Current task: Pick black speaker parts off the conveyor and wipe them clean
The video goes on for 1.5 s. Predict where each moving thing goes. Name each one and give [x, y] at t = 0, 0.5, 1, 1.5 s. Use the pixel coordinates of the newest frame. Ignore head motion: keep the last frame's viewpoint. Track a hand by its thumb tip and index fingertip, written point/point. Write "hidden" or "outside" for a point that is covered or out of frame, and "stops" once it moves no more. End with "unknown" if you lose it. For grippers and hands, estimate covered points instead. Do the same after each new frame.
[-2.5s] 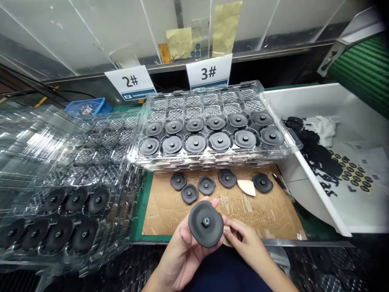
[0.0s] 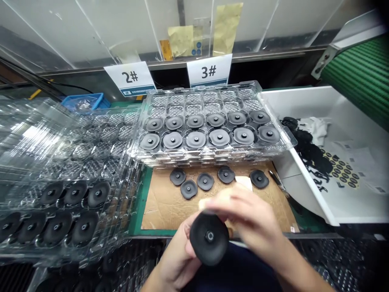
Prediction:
black round speaker part: [209, 238] [202, 231] [204, 231] [204, 221]
cream wiping sponge: [210, 204] [217, 212] [217, 212] [208, 241]
left hand: [199, 255]/[212, 211] [198, 235]/[205, 207] [194, 235]/[207, 208] [210, 231]/[206, 201]
right hand: [225, 214]/[206, 210] [220, 217]/[213, 207] [221, 214]/[213, 207] [211, 237]/[195, 234]

